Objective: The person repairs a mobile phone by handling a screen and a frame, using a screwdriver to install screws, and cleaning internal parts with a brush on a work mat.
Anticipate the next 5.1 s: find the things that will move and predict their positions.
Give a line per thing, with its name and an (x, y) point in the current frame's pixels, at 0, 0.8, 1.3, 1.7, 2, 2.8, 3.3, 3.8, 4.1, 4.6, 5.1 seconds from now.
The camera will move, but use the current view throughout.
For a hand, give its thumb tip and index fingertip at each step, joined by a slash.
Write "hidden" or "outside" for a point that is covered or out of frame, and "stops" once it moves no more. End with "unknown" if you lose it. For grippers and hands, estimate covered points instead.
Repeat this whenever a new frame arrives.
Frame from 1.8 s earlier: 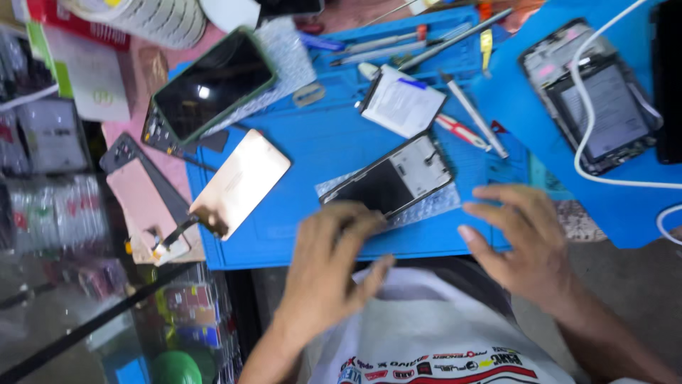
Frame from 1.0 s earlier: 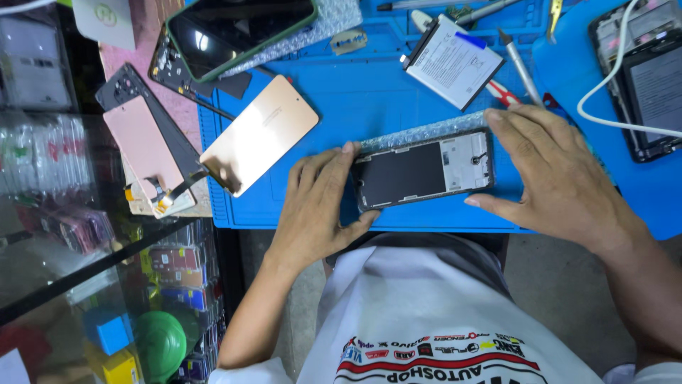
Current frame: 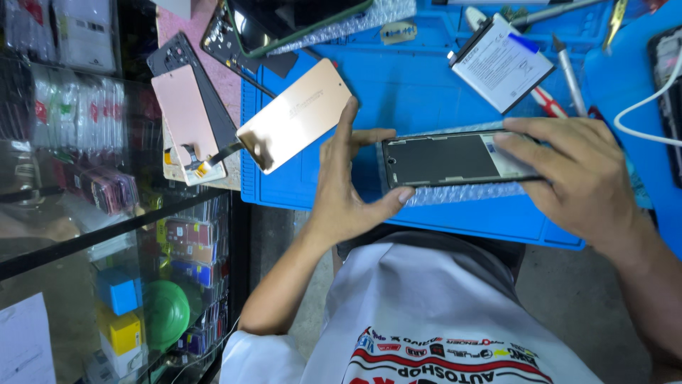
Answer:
black phone midframe chassis: (465, 159) (489, 208) (495, 197) (502, 193) (490, 197) (505, 207) (498, 207) (508, 200) (511, 201) (500, 200) (497, 200)
left hand: (407, 193)/(347, 103) (403, 152)/(535, 151) (422, 170)/(509, 83) (475, 212)/(510, 78) (426, 143)/(540, 112) (427, 120)/(548, 106) (425, 131)/(538, 93) (445, 156)/(536, 102) (450, 159)/(531, 120) (448, 163)/(511, 116) (452, 177)/(514, 119)
right hand: (524, 171)/(506, 140) (516, 250)/(550, 130) (501, 221)/(537, 116) (515, 205)/(545, 118) (550, 121)/(531, 107) (572, 105)/(551, 104) (555, 128)/(552, 126) (552, 134)/(561, 127) (545, 139)/(562, 127) (536, 125)/(540, 122) (541, 128)/(517, 127)

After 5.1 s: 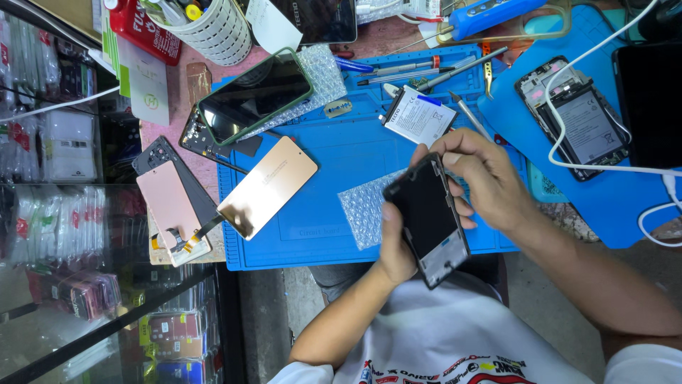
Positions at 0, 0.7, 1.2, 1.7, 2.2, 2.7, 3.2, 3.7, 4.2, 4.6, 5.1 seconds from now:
black phone midframe chassis: (427, 220) (430, 230) (427, 227) (419, 226) (405, 222) (413, 218) (412, 219) (404, 216) (447, 186) (450, 187) (433, 186)
copper-backed phone screen with flex cable: (267, 188) (267, 188) (267, 188) (267, 188) (267, 188) (267, 188) (267, 188) (267, 188) (267, 188) (276, 175) (284, 187)
left hand: (383, 207)/(427, 155) (403, 199)/(429, 153) (405, 199)/(423, 152) (374, 192)/(417, 149) (338, 168)/(408, 142) (336, 169)/(406, 153) (335, 167)/(409, 146) (332, 190)/(390, 154) (287, 264)/(283, 255) (227, 226)/(206, 194) (252, 230)/(252, 209)
right hand: (446, 158)/(429, 160) (447, 168)/(446, 150) (435, 157)/(439, 154) (433, 156)/(446, 151) (477, 139)/(492, 144) (459, 139)/(473, 151) (459, 143)/(475, 153) (458, 170)/(452, 144) (437, 233)/(439, 189) (461, 201)/(469, 186) (444, 191)/(439, 161)

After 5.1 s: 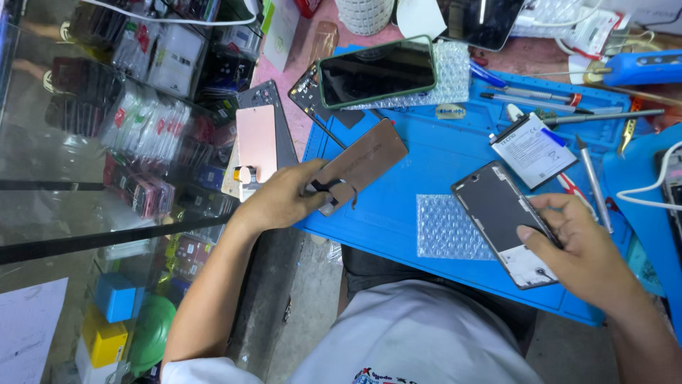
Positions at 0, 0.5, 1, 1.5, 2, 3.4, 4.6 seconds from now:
copper-backed phone screen with flex cable: (357, 167) (423, 190) (436, 211) (450, 221) (449, 223) (445, 193) (443, 195)
left hand: (326, 197)/(332, 177) (389, 239)/(400, 197) (401, 259)/(423, 207) (408, 225)/(455, 218) (412, 226)/(461, 220) (432, 232)/(444, 182) (429, 227)/(436, 180)
right hand: (524, 236)/(530, 205) (469, 207)/(477, 155) (492, 193)/(515, 156) (513, 186)/(503, 179) (511, 188)/(503, 180) (446, 237)/(451, 215) (443, 239)/(447, 208)

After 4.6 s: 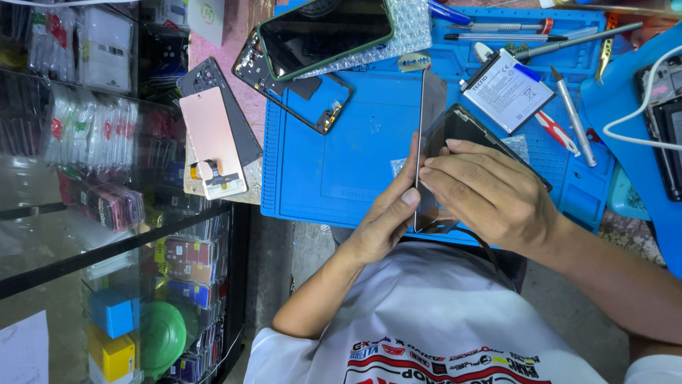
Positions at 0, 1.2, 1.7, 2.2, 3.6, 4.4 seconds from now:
black phone midframe chassis: (477, 141) (477, 141) (477, 141) (477, 141) (619, 114) (566, 165)
copper-backed phone screen with flex cable: (426, 150) (346, 224) (349, 216) (331, 201) (422, 160) (494, 156)
clear protective film: (438, 133) (417, 185) (494, 97) hidden hidden hidden
left hand: (414, 190)/(415, 137) (311, 235)/(368, 209) (310, 221)/(367, 193) (300, 216)/(347, 178) (475, 220)/(399, 126) (465, 224)/(467, 117)
right hand: (429, 202)/(428, 168) (435, 192)/(437, 188) (558, 87)/(553, 90) unknown

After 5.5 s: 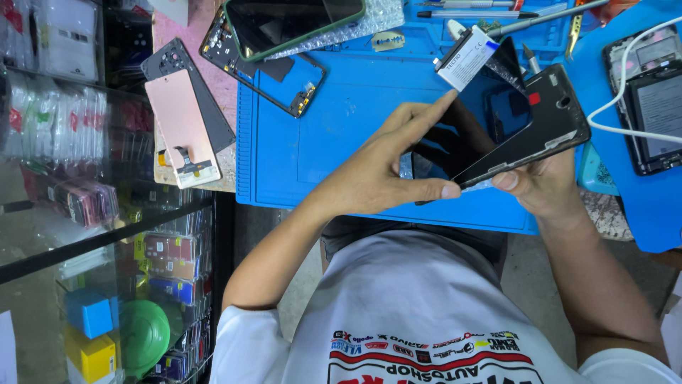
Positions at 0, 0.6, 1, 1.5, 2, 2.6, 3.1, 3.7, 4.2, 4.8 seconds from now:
black phone midframe chassis: (511, 144) (522, 145) (521, 133) (492, 142) (517, 160) (521, 158) (515, 180) (488, 183) (470, 186) (450, 179)
copper-backed phone screen with flex cable: (472, 123) (502, 116) (519, 120) (493, 134) (517, 158) (523, 168) (515, 182) (484, 193) (471, 192) (446, 193)
left hand: (455, 199)/(452, 92) (467, 201)/(456, 99) (472, 200)/(467, 131) (447, 191)/(459, 138) (414, 172)/(418, 150) (420, 182)/(416, 171) (409, 189)/(412, 171) (400, 192)/(408, 176) (399, 194)/(404, 177) (399, 197)/(408, 172)
right hand: (501, 176)/(516, 109) (511, 168)/(513, 111) (517, 168)/(521, 104) (558, 166)/(543, 97) (577, 161)/(576, 146) (576, 169)/(571, 150) (561, 186)/(561, 172) (489, 209)/(490, 181) (423, 201)/(419, 182) (430, 214)/(431, 180)

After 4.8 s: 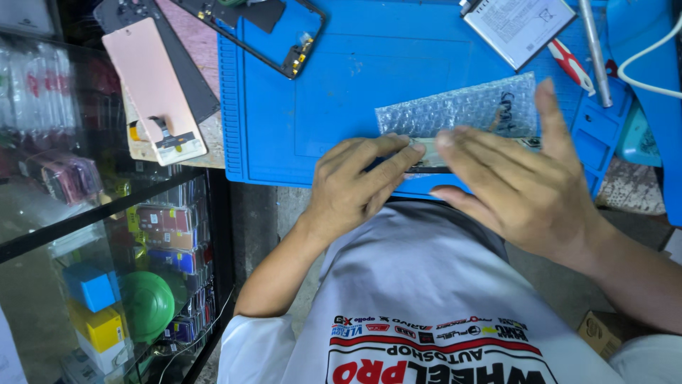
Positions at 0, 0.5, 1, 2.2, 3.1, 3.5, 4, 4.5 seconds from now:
black phone midframe chassis: (469, 155) (484, 153) (481, 148) (485, 144) (533, 156) (530, 156) (527, 150) (537, 130)
copper-backed phone screen with flex cable: (464, 171) (478, 167) (479, 163) (486, 159) (525, 171) (524, 171) (519, 162) (531, 143)
left hand: (408, 176)/(420, 148) (410, 166)/(416, 138) (452, 168)/(472, 147) (474, 176)/(506, 146) (512, 173)/(524, 153) (510, 169)/(520, 151) (523, 169)/(517, 141) (532, 145)/(525, 117)
right hand: (443, 194)/(445, 155) (485, 169)/(485, 158) (483, 174)/(490, 146) (535, 177)/(553, 159) (536, 186)/(561, 160) (531, 186)/(558, 152) (537, 172)/(566, 145) (558, 143)/(591, 118)

